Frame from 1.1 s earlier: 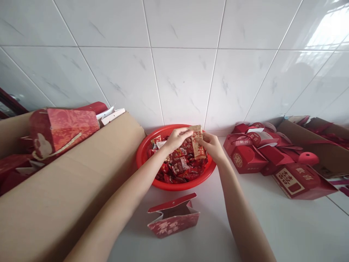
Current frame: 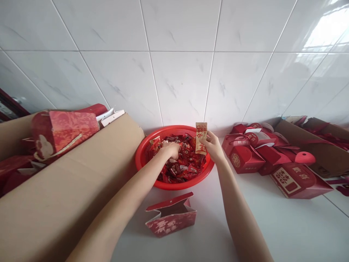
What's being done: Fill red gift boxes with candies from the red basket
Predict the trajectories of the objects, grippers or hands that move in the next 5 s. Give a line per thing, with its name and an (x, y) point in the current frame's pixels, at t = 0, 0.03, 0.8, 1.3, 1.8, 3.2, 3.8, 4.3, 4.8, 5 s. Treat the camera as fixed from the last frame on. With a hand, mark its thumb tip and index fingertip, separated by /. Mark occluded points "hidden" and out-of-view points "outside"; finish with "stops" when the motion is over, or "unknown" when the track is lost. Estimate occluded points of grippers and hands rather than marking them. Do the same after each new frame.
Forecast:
left hand: (171, 160)/(177, 155) (171, 161)/(178, 156) (181, 159)/(183, 157) (191, 159)/(186, 159) (190, 162)/(191, 163) (182, 165)/(190, 165) (181, 161)/(186, 158) (186, 163)/(193, 161) (186, 164)/(190, 164) (185, 164)/(193, 164)

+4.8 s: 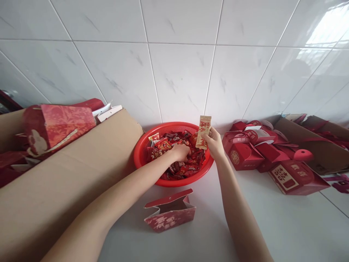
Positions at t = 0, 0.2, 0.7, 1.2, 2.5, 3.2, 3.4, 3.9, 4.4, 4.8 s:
small red candy with yellow label: hidden hidden (189, 147) (187, 139) (192, 136) stops
left hand: (185, 161)/(188, 161) (184, 161)/(192, 161) (188, 152)/(188, 150) (190, 145)/(192, 139) (189, 138)/(190, 137) (189, 137)/(190, 133) (191, 139)/(192, 135) (191, 141)/(191, 135) (192, 138)/(192, 136) (194, 136)/(191, 138)
right hand: (200, 133)/(202, 130) (201, 133)/(202, 131) (201, 133)/(201, 130) (193, 140)/(196, 134) (195, 137)/(199, 132) (193, 139)/(198, 133) stops

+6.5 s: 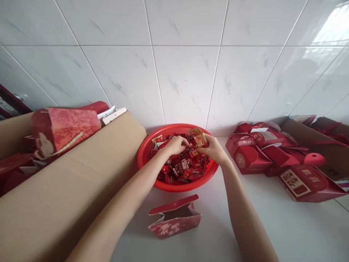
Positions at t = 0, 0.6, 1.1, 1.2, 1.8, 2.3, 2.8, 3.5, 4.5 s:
tan snack packet: (199, 138) (196, 141) (198, 139) (200, 137) (215, 132) (215, 131) (215, 131) (212, 132) (210, 133)
right hand: (199, 150)/(197, 144) (199, 151)/(194, 145) (199, 150)/(197, 144) (199, 147)/(199, 142) (211, 133)/(212, 129) (213, 132)/(214, 130) (212, 132)/(213, 130) (209, 132)/(209, 129) (208, 133)/(208, 131)

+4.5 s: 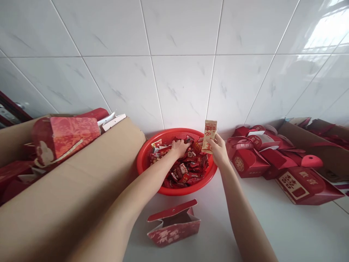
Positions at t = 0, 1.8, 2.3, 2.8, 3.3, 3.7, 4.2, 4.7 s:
tan snack packet: (209, 137) (206, 136) (199, 139) (198, 142) stops
small red candy: hidden (189, 147) (195, 138) (194, 142) (195, 141) stops
red and gold snack packet: hidden hidden hidden (169, 156) (172, 137) (170, 140) (168, 150) (168, 150)
left hand: (184, 153)/(191, 145) (188, 149)/(186, 149) (197, 136)/(191, 143) (168, 162)/(167, 151) (175, 139)/(174, 133) (171, 144)/(172, 134) (168, 145)/(170, 138) (167, 144)/(171, 139)
right hand: (206, 137)/(206, 135) (200, 138)/(202, 135) (193, 143)/(193, 137) (191, 148)/(194, 144) (192, 145)/(195, 143) stops

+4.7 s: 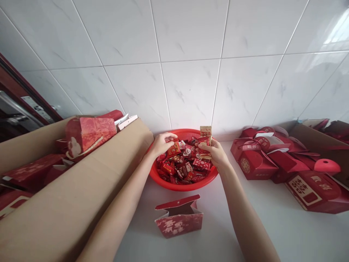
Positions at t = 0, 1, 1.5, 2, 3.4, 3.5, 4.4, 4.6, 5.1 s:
left hand: (173, 143)/(178, 138) (179, 163)/(180, 162) (182, 146)/(182, 147) (182, 144)/(183, 147) (178, 148)/(180, 143) (178, 149)/(180, 144) (185, 153)/(183, 156) (185, 151)/(181, 154) (183, 148)/(185, 148)

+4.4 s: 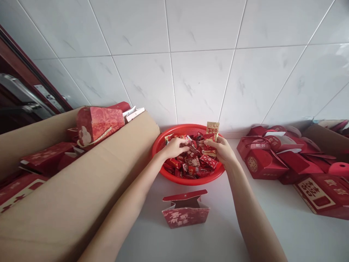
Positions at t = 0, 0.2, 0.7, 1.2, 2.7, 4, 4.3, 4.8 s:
red and white candy packet: hidden hidden hidden hidden (183, 140) (180, 143) (181, 143) (190, 143)
left hand: (191, 148)/(188, 151) (191, 146)/(187, 149) (190, 143)/(191, 143) (188, 148)/(191, 134) (189, 145)/(188, 142) (178, 153)/(181, 139) (178, 150)/(181, 137) (188, 148)/(191, 136)
right hand: (204, 141)/(205, 140) (204, 141)/(205, 140) (204, 142)/(201, 138) (203, 142)/(201, 136) (204, 141)/(207, 138) (203, 141)/(206, 140) (202, 144)/(202, 140) (201, 147)/(199, 142)

